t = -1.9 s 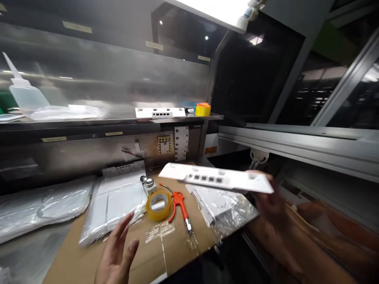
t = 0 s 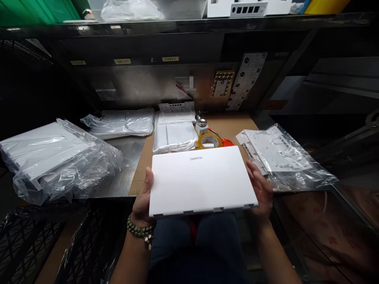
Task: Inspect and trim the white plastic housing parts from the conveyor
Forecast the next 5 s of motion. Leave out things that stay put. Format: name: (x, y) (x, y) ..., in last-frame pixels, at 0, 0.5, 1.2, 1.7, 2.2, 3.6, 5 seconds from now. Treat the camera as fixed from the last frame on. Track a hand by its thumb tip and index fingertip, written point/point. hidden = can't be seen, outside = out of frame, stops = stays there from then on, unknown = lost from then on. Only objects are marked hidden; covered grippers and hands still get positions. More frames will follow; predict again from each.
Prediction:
white plastic router housing: (200, 181) (193, 180) (190, 182) (195, 184) (196, 185) (146, 168) (162, 167)
small white wiping pad: (208, 145) (208, 145) (208, 145) (208, 145) (208, 145) (201, 121) (224, 136)
left hand: (148, 166)/(175, 164) (139, 165)/(168, 158) (145, 170)/(163, 164) (172, 189)/(175, 183) (170, 193)/(175, 187) (138, 186)/(133, 181) (150, 186)/(147, 182)
right hand: (243, 192)/(251, 178) (249, 192)/(235, 184) (241, 195)/(234, 185) (241, 183)/(240, 167) (234, 185)/(235, 177) (203, 121)/(202, 123) (219, 138)/(220, 139)

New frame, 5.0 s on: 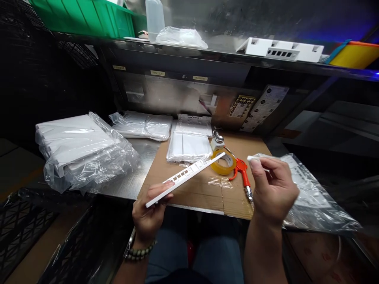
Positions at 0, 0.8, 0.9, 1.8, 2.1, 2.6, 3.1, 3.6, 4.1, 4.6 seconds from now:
white plastic router housing: (186, 177) (185, 177) (186, 179) (208, 182) (211, 184) (193, 176) (190, 179) (188, 182) (184, 178) (187, 170)
small white wiping pad: (256, 159) (191, 190) (201, 182) (261, 176) (266, 188) (189, 208) (179, 215) (187, 220) (190, 218) (210, 198)
left hand: (170, 194)/(171, 189) (178, 198)/(184, 193) (178, 197)/(184, 193) (167, 199)/(170, 177) (166, 168)/(189, 166) (173, 166)/(174, 153) (176, 168)/(169, 155) (183, 180)/(161, 160) (179, 177)/(157, 159) (171, 174)/(158, 158)
right hand: (251, 160)/(251, 160) (193, 190)/(191, 188) (196, 186)/(195, 184) (267, 166)/(253, 167) (274, 185)/(259, 180) (197, 213)/(192, 206) (185, 221)/(182, 218) (194, 224)/(190, 225) (197, 221)/(195, 222) (212, 203)/(210, 200)

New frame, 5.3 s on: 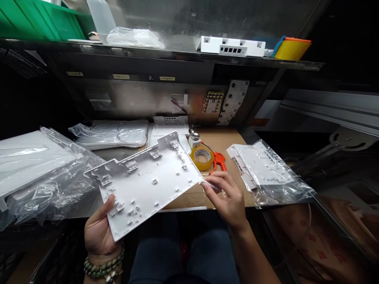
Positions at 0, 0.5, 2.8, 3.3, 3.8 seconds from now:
white plastic router housing: (148, 185) (153, 197) outside (97, 271) (105, 258)
small white wiping pad: (204, 181) (216, 167) (201, 158) stops
orange air blow gun: (220, 161) (220, 161) (220, 162) (195, 222) (187, 246)
left hand: (115, 196)/(123, 178) (116, 203)/(118, 181) (53, 257)/(45, 250) outside/(89, 281) (110, 263)/(107, 254)
right hand: (207, 183)/(204, 179) (217, 168)/(215, 166) (224, 173)/(226, 169) (186, 255)/(181, 244) (183, 266)/(186, 260)

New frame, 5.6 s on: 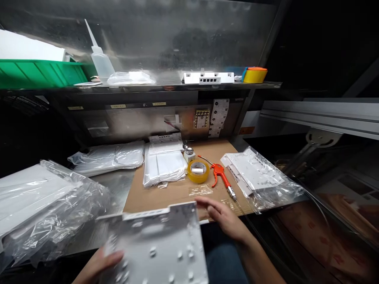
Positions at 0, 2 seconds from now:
white plastic router housing: (154, 246) (182, 191)
left hand: (121, 234)/(124, 228) (171, 165)/(171, 162)
right hand: (206, 208)/(197, 202) (206, 176)/(199, 176)

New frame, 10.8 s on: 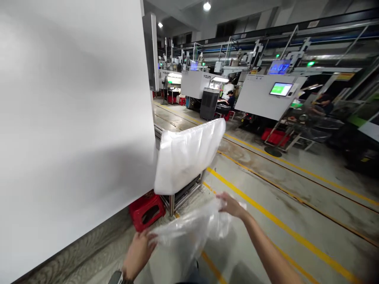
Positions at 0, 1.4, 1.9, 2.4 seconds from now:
large clear plastic bag: (192, 229) (181, 148) (176, 133) (171, 140)
left hand: (155, 243)/(158, 238) (190, 151)/(185, 153) unknown

